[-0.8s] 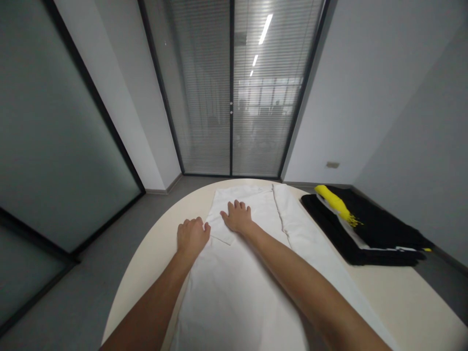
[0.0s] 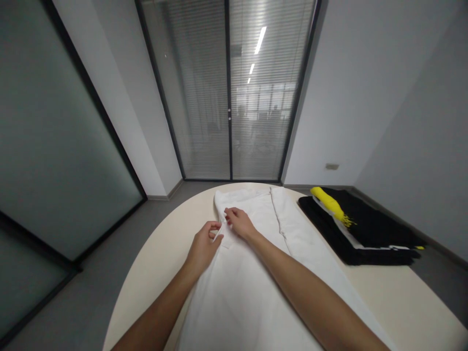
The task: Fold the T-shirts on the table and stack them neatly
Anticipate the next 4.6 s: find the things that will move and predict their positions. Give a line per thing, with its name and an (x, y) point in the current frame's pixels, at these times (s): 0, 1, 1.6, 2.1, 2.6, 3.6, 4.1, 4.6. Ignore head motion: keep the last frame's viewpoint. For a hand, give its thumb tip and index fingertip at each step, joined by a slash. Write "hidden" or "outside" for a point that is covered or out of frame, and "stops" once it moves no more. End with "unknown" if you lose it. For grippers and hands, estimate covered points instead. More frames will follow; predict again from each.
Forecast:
white T-shirt: (257, 265) (266, 266) (271, 265) (276, 266) (277, 265) (271, 259) (265, 253) (267, 252)
left hand: (220, 235)/(221, 226) (234, 261)/(246, 265) (257, 273)/(263, 276) (268, 276)/(272, 280) (268, 277)/(273, 280) (241, 246)/(247, 235) stops
right hand: (226, 208)/(224, 215) (237, 216)/(237, 218) (247, 211)/(247, 206) (251, 212)/(247, 205) (251, 210)/(247, 204) (244, 198)/(245, 191) (239, 190)/(238, 186) (238, 191)/(237, 186)

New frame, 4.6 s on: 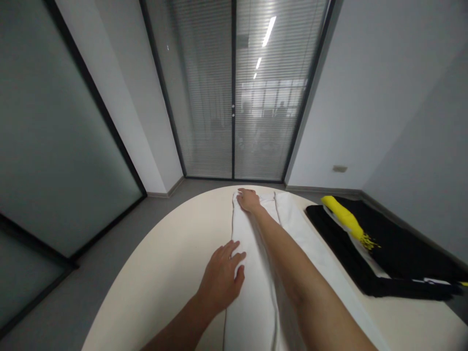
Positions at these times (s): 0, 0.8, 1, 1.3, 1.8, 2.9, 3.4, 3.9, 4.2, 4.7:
white T-shirt: (271, 271) (268, 274) (268, 274) (268, 274) (268, 273) (286, 300) (287, 296) (290, 292) (287, 289) (285, 278)
left hand: (238, 267)/(246, 255) (239, 268)/(246, 256) (239, 268)/(246, 256) (238, 267)/(246, 257) (239, 268)/(246, 256) (278, 297)/(282, 300) (280, 301)/(286, 306) (282, 297)/(289, 301) (279, 304)/(282, 272) (265, 281)/(265, 254)
right hand: (239, 197)/(239, 190) (233, 200)/(233, 197) (237, 199)/(233, 198) (240, 200)/(235, 189) (239, 200)/(235, 191) (256, 220)/(257, 220) (251, 217)/(256, 217) (255, 212)/(256, 210) (254, 213)/(259, 206) (252, 208)/(262, 199)

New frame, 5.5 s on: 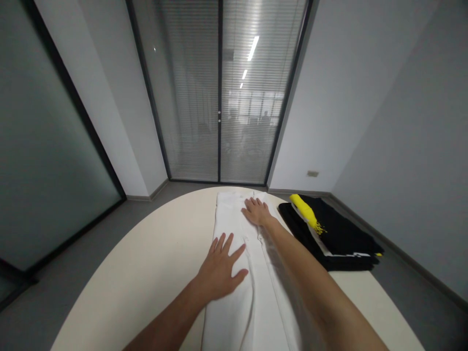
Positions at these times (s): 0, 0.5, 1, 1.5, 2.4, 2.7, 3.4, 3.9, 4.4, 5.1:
white T-shirt: (257, 269) (258, 282) (251, 278) (249, 276) (251, 292) (250, 291) (250, 291) (249, 289) (242, 284) (242, 281)
left hand: (245, 272)/(245, 246) (245, 269)/(243, 245) (238, 251)/(239, 231) (238, 253)/(240, 237) outside outside outside outside outside outside
right hand: (243, 209)/(246, 202) (255, 231)/(257, 222) (251, 226)/(257, 216) (250, 222)/(255, 214) (254, 247)/(250, 237) (254, 248)/(249, 238) (254, 250)/(249, 239) (254, 249)/(249, 239) (242, 224)/(247, 228) (243, 224)/(245, 223)

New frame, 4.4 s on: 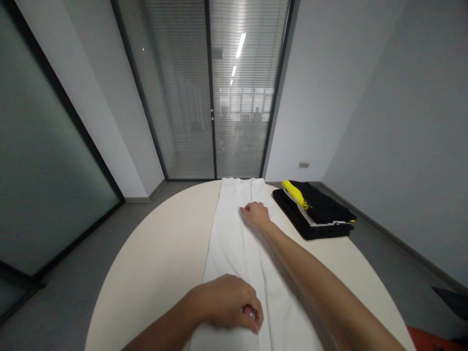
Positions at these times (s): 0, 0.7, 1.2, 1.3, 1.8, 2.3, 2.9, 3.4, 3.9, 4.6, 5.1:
left hand: (255, 334)/(256, 332) (261, 339)/(262, 327) (256, 295)/(267, 277) (264, 299)/(272, 293) (273, 302)/(272, 300) (265, 310)/(263, 308) (268, 348)/(270, 347) outside outside/(294, 313) (278, 345)/(288, 298) outside/(287, 294)
right hand: (242, 208)/(246, 212) (243, 208)/(245, 208) (253, 209)/(255, 207) (253, 209)/(255, 208) (255, 207)/(256, 208) (250, 208)/(250, 207) (255, 218)/(247, 212) (254, 223)/(252, 216) (256, 225)/(254, 215) (254, 214)/(254, 214) (250, 207)/(252, 207)

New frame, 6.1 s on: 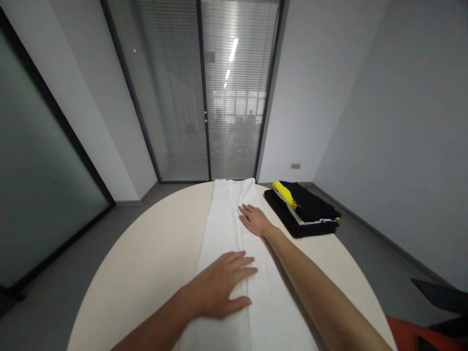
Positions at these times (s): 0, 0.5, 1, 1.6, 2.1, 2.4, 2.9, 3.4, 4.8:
white T-shirt: (241, 248) (246, 251) (247, 253) (246, 258) (244, 258) (241, 258) (241, 258) (244, 259) (239, 229)
left hand: (249, 309)/(258, 272) (244, 295)/(251, 260) (245, 291)/(251, 260) (241, 289)/(248, 262) (238, 288)/(237, 271) (211, 259)/(214, 257) (193, 278)/(200, 266) (196, 293)/(204, 288) (209, 235)/(204, 225)
right hand: (240, 216)/(239, 208) (255, 229)/(256, 216) (249, 238)/(247, 223) (252, 263)/(242, 250) (257, 300)/(246, 291) (257, 299)/(250, 294) (284, 261)/(289, 255) (293, 290)/(288, 273) (271, 235)/(269, 228)

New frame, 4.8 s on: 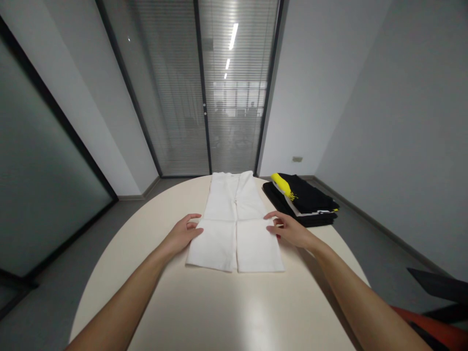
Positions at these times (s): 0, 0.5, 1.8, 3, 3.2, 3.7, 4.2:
white T-shirt: (235, 220) (236, 214) (233, 229) stops
left hand: (206, 226)/(201, 217) (207, 246)/(212, 228) (190, 262)/(201, 268) (202, 220)/(203, 211) (203, 217)/(202, 211) (209, 246)/(210, 240) (208, 278)/(214, 276)
right hand: (267, 226)/(265, 220) (263, 243)/(259, 227) (273, 267)/(261, 267) (262, 214)/(261, 203) (263, 208)/(261, 206) (247, 267)/(242, 255) (253, 275)/(246, 276)

